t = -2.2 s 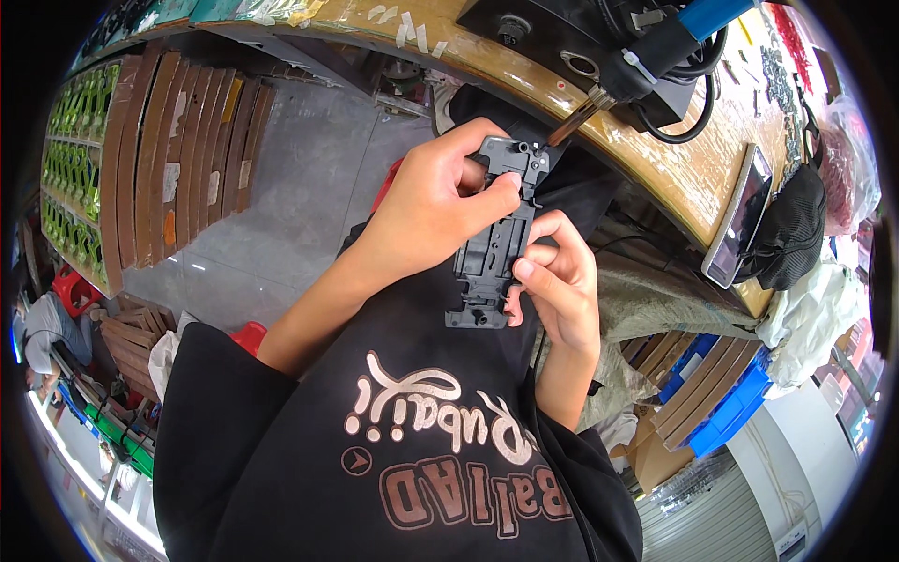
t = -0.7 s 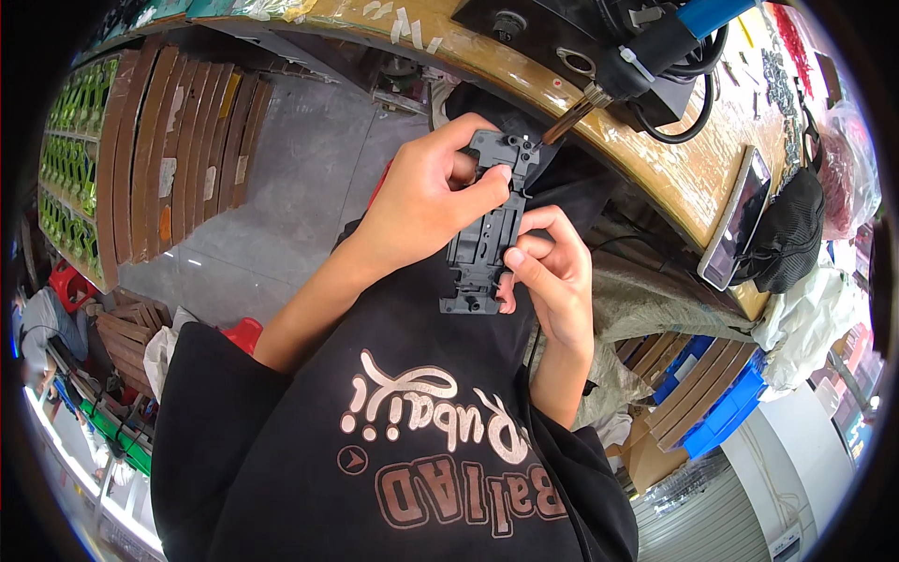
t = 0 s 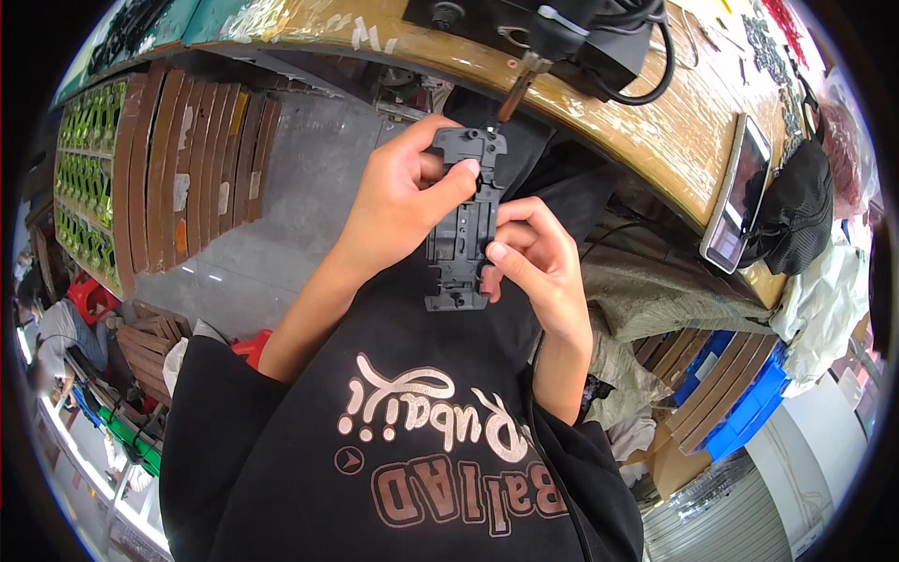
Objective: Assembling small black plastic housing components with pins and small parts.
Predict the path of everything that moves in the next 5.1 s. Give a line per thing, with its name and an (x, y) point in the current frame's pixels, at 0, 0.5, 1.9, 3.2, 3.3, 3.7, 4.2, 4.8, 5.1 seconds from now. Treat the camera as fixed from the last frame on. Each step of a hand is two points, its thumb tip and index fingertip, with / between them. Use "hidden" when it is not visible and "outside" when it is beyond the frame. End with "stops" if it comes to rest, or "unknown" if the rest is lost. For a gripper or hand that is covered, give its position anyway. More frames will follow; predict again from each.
black plastic chassis housing: (465, 221) (507, 268) hidden hidden hidden hidden hidden hidden hidden
black plastic chassis housing: hidden hidden hidden outside outside outside outside (535, 246) (567, 272)
small silver part: hidden hidden hidden hidden hidden hidden (776, 118) (607, 285) (625, 298)
left hand: (476, 171)/(474, 152) (513, 235)/(531, 194) (529, 251)/(530, 242) (280, 22)/(274, 10) outside outside (289, 14)/outside (546, 304)/(547, 250) (566, 316)/(569, 261)
right hand: (489, 252)/(495, 225) (519, 306)/(529, 270) (648, 298)/(652, 300) (750, 70)/(754, 70) (752, 77)/(757, 78) (759, 88)/(762, 85) (777, 130)/(779, 116) (604, 295)/(631, 292) (621, 301)/(653, 304)

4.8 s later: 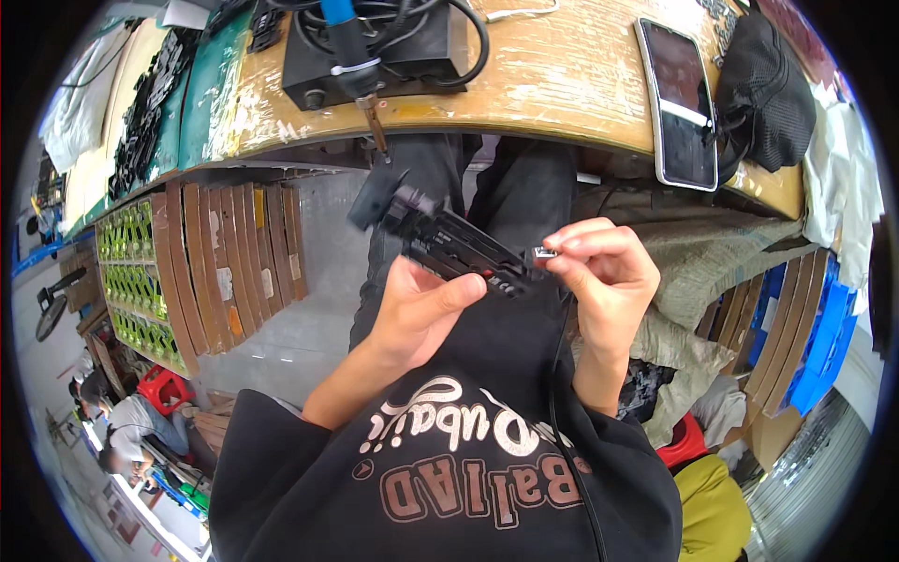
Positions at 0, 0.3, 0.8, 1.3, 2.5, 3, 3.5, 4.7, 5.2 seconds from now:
black plastic chassis housing: (438, 239) (462, 250) (443, 262) (428, 270) (417, 316) (414, 261) (405, 248) (400, 240) (396, 238)
small silver part: (545, 253) (575, 259) (548, 260) (533, 264) hidden (413, 185) (403, 167) (399, 164) (397, 163)
left hand: (475, 287)/(471, 240) (494, 292)/(482, 242) (480, 290)/(435, 266) (470, 294)/(426, 271) (449, 266)/(473, 246) (419, 229)/(415, 204) (411, 212)/(401, 189) (405, 207)/(395, 179) (403, 202)/(393, 175)
right hand: (550, 264)/(571, 250) (574, 265)/(608, 256) (548, 273)/(582, 259) (536, 273)/(558, 259) (503, 269)/(510, 249) (459, 255)/(462, 212) (437, 284)/(439, 236) (429, 273)/(433, 229) (427, 273)/(430, 224)

